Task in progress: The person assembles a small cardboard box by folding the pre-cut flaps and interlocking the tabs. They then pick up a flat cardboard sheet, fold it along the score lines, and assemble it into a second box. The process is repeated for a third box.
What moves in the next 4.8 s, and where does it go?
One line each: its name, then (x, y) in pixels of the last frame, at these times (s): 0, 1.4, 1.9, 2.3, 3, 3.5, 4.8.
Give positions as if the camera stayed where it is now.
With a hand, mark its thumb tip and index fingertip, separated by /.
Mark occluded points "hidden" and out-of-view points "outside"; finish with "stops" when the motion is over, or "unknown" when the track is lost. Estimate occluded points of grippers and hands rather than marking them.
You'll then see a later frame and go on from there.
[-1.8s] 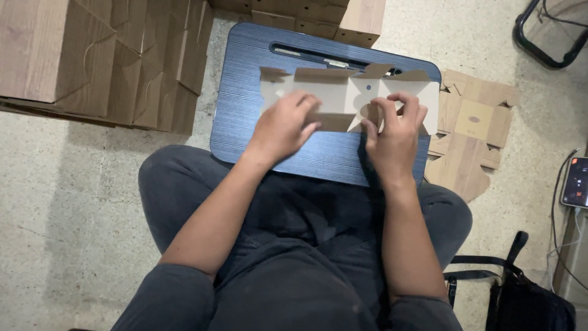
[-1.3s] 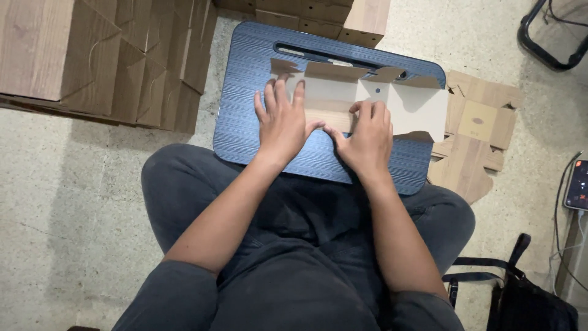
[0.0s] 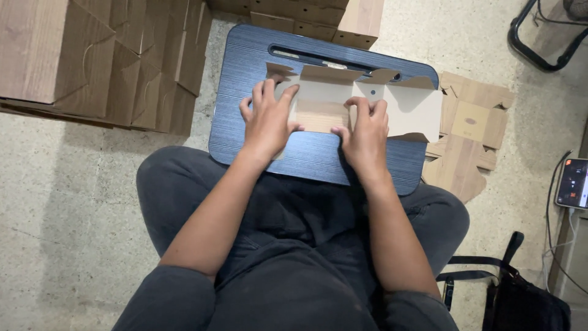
wood-grain folding cardboard box: (349, 101) (357, 101) (364, 100) (371, 106) (373, 107) (371, 105) (365, 101)
left hand: (301, 128)/(295, 89) (294, 145)/(304, 95) (299, 127)/(280, 81) (301, 132)/(296, 91) (300, 133)/(295, 95) (296, 135)/(295, 96) (294, 129)/(295, 129)
right hand: (335, 129)/(350, 103) (362, 118)/(363, 117) (341, 125)/(343, 113) (313, 129)/(327, 123) (306, 136)/(325, 119) (312, 135)/(323, 119) (355, 124)/(350, 120)

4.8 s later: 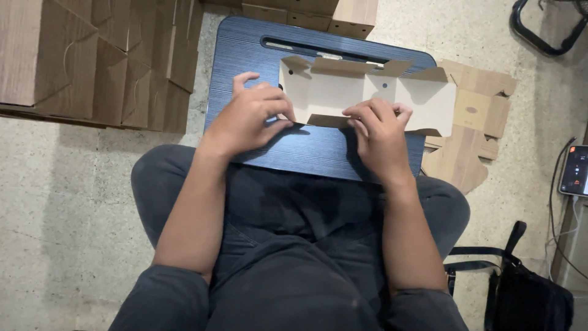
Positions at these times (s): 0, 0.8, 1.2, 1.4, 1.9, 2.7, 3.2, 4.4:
wood-grain folding cardboard box: (360, 94) (351, 99) (352, 99) (352, 100) (350, 98) (348, 96) (351, 99) (355, 89)
left hand: (288, 125)/(288, 125) (308, 117)/(303, 114) (310, 120)/(307, 117) (310, 121)/(308, 119) (314, 124)/(314, 123) (325, 126)/(322, 123) (322, 123)/(325, 122) (324, 127)/(327, 126)
right hand: (350, 118)/(345, 114) (342, 119)/(333, 119) (339, 119)/(330, 117) (338, 119)/(329, 119) (338, 118)/(330, 120) (351, 140)/(359, 102) (352, 133)/(355, 132) (338, 117)/(332, 126)

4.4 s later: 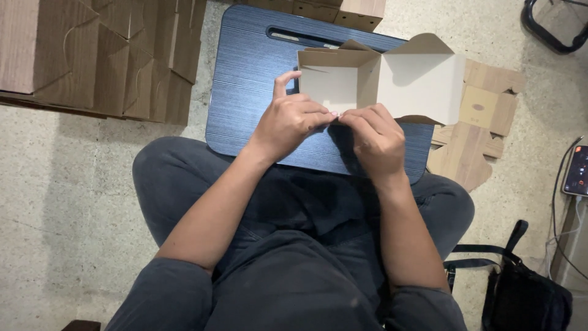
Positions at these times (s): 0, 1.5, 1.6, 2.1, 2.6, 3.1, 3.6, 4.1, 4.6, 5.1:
wood-grain folding cardboard box: (364, 83) (361, 82) (354, 82) (330, 78) (320, 78) stops
left hand: (330, 121)/(333, 120) (325, 123)/(328, 116) (316, 114)/(319, 109) (323, 127)/(342, 110) (337, 118)/(331, 110) (322, 108)/(320, 102) (321, 108)/(323, 100) (328, 112)/(327, 107) stops
right hand: (346, 111)/(339, 120) (334, 122)/(331, 121) (323, 134)/(334, 127) (376, 93)/(370, 97) (343, 116)/(341, 107) (380, 103)/(379, 103) (375, 119)/(376, 118) (361, 114)/(360, 116) (354, 114)/(355, 116) (343, 114)/(342, 116)

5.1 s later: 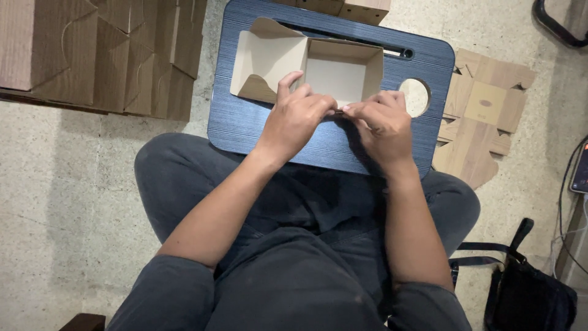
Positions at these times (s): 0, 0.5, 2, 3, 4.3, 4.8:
wood-grain folding cardboard box: (320, 70) (318, 70) (322, 71) (329, 75) (341, 67) (338, 78)
left hand: (336, 110)/(333, 105) (331, 111)/(334, 97) (328, 102)/(333, 105) (320, 104)/(319, 115) (304, 88)/(295, 48) (342, 147)/(325, 65)
right hand: (347, 110)/(346, 113) (350, 111)/(344, 114) (350, 109)/(346, 111) (366, 103)/(376, 67) (341, 123)/(335, 112) (355, 131)/(353, 105)

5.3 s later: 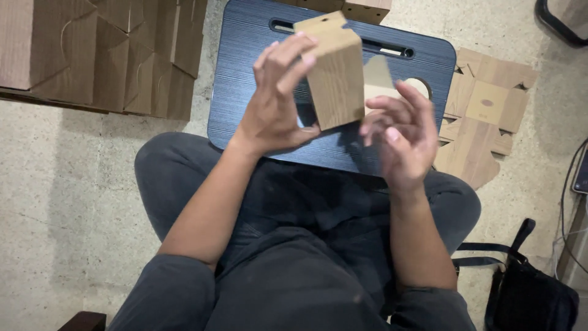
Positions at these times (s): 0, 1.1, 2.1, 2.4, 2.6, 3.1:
wood-grain folding cardboard box: (336, 78) (325, 118) (325, 132) (328, 139) (331, 144) (322, 113)
left hand: (339, 119)/(310, 62) (307, 136)/(325, 61) (311, 148)/(340, 75) (313, 142)/(347, 80) (315, 143)/(350, 89) (299, 81)/(330, 76)
right hand: (387, 129)/(398, 87) (369, 146)/(378, 126) (360, 147)/(364, 131) (360, 149)/(365, 131) (359, 151)/(367, 129) (312, 166)/(350, 98)

